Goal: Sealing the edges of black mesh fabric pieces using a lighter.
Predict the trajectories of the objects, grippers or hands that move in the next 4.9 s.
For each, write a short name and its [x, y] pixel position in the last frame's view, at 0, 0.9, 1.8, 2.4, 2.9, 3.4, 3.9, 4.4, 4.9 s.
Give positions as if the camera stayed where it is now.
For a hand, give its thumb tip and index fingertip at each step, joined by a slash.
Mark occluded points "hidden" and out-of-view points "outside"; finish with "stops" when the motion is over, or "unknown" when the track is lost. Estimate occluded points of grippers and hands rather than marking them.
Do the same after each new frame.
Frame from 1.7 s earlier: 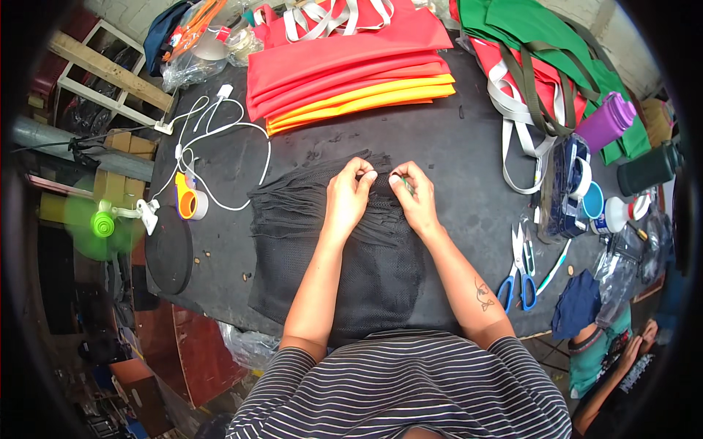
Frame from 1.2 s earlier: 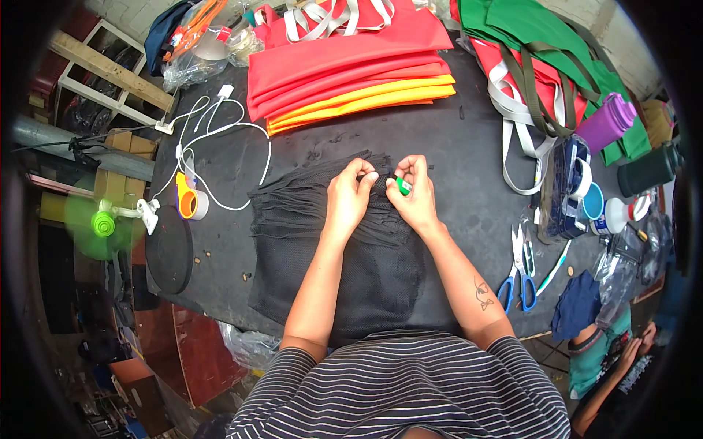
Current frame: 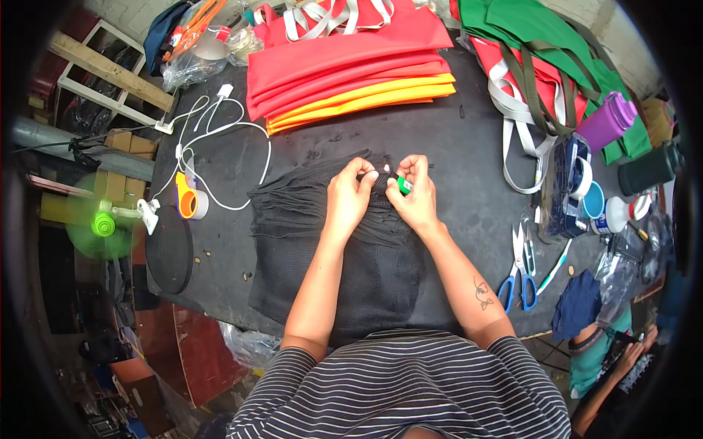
left hand: [374, 175]/[368, 173] [375, 187]/[370, 182] [362, 168]/[361, 164] unknown
right hand: [390, 182]/[405, 165] [392, 174]/[394, 182] [384, 176]/[388, 166] [384, 178]/[396, 161] [375, 174]/[383, 169] [396, 178]/[405, 166] [376, 187]/[391, 168] [374, 183]/[384, 171] [414, 163]/[422, 163]

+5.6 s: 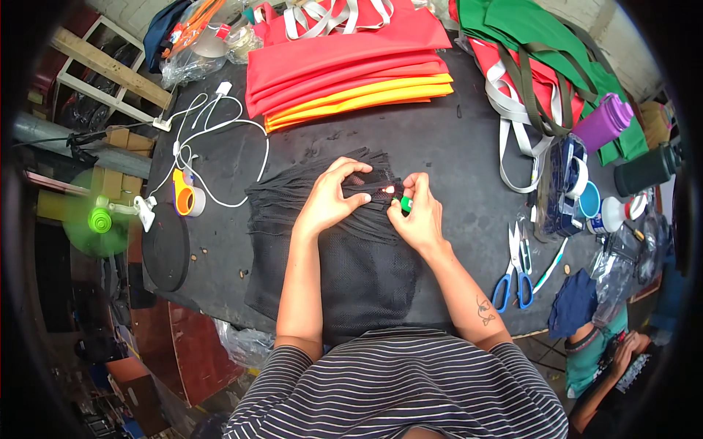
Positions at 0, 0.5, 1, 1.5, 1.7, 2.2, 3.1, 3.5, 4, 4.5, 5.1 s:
green lighter: [405, 203] [415, 197] [393, 201] [417, 190] [415, 204] [415, 198] [402, 184] [398, 183] [426, 179] [413, 185] [409, 192]
left hand: [369, 202]/[370, 171] [367, 200]/[368, 169] [367, 201]/[367, 169] [370, 200]/[365, 169] [364, 173]/[366, 161] [368, 176]/[367, 167] [372, 173]/[371, 162] [373, 174]/[373, 158] [377, 175]/[381, 175] [377, 180]/[382, 168] [379, 181]/[376, 179]
right hand: [394, 202]/[409, 183] [400, 191]/[418, 177] [382, 203]/[396, 182] [403, 186]/[417, 169] [402, 202]/[407, 182] [409, 198]/[413, 184] [388, 179]/[401, 167] [387, 180]/[401, 164] [411, 170]/[425, 163] [405, 183]/[409, 174] [397, 190]/[412, 174]

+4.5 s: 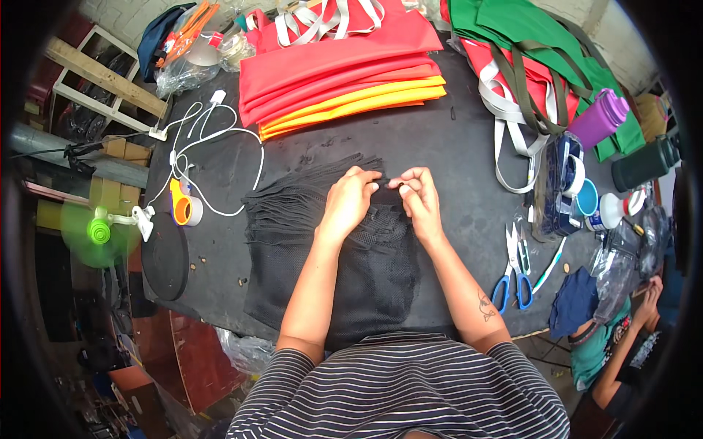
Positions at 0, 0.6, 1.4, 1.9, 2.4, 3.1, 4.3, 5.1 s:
green lighter: [409, 189] [406, 196] [425, 177] [411, 196] [407, 197] stops
left hand: [373, 185]/[378, 173] [375, 186]/[372, 184] [374, 182]/[372, 187] [383, 185]/[385, 176] stops
right hand: [401, 187]/[405, 178] [393, 194]/[408, 177] [423, 175]/[419, 175] [396, 192]/[408, 179] [392, 194]/[405, 178] stops

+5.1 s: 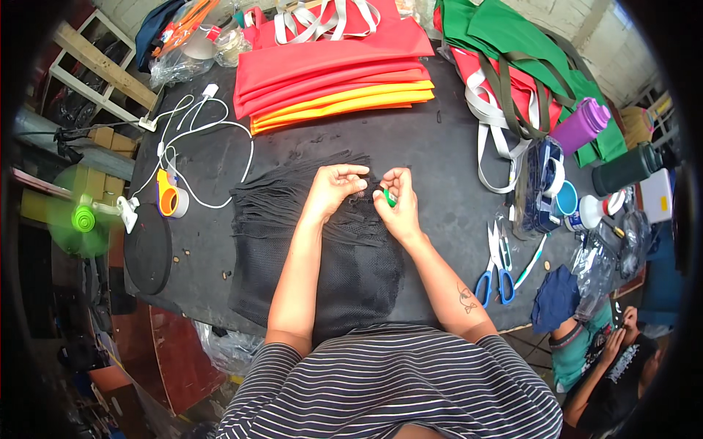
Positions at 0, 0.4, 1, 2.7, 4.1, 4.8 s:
green lighter: [388, 196] [391, 184] [396, 204] [384, 181] [395, 191] [389, 191]
left hand: [365, 184]/[368, 171] [365, 183]/[363, 183] [357, 186]/[356, 174] [354, 177]/[358, 172] [360, 180]/[357, 180] [357, 175]/[350, 172]
right hand: [373, 192]/[388, 176] [384, 184]/[395, 174] [391, 182]/[387, 179] [372, 179]/[384, 165] [381, 188]/[395, 173] [368, 191]/[376, 190]

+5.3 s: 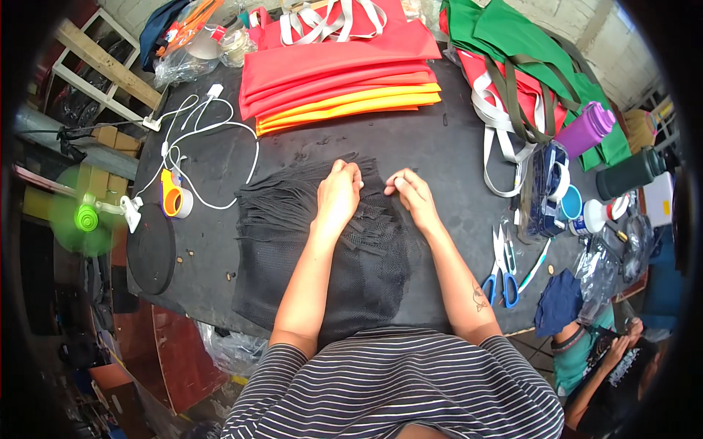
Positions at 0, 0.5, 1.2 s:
left hand: [360, 186]/[357, 177] [357, 176]/[353, 171] [355, 173]/[353, 174]
right hand: [394, 182]/[387, 185] [380, 182]/[393, 166] [372, 178]/[376, 177]

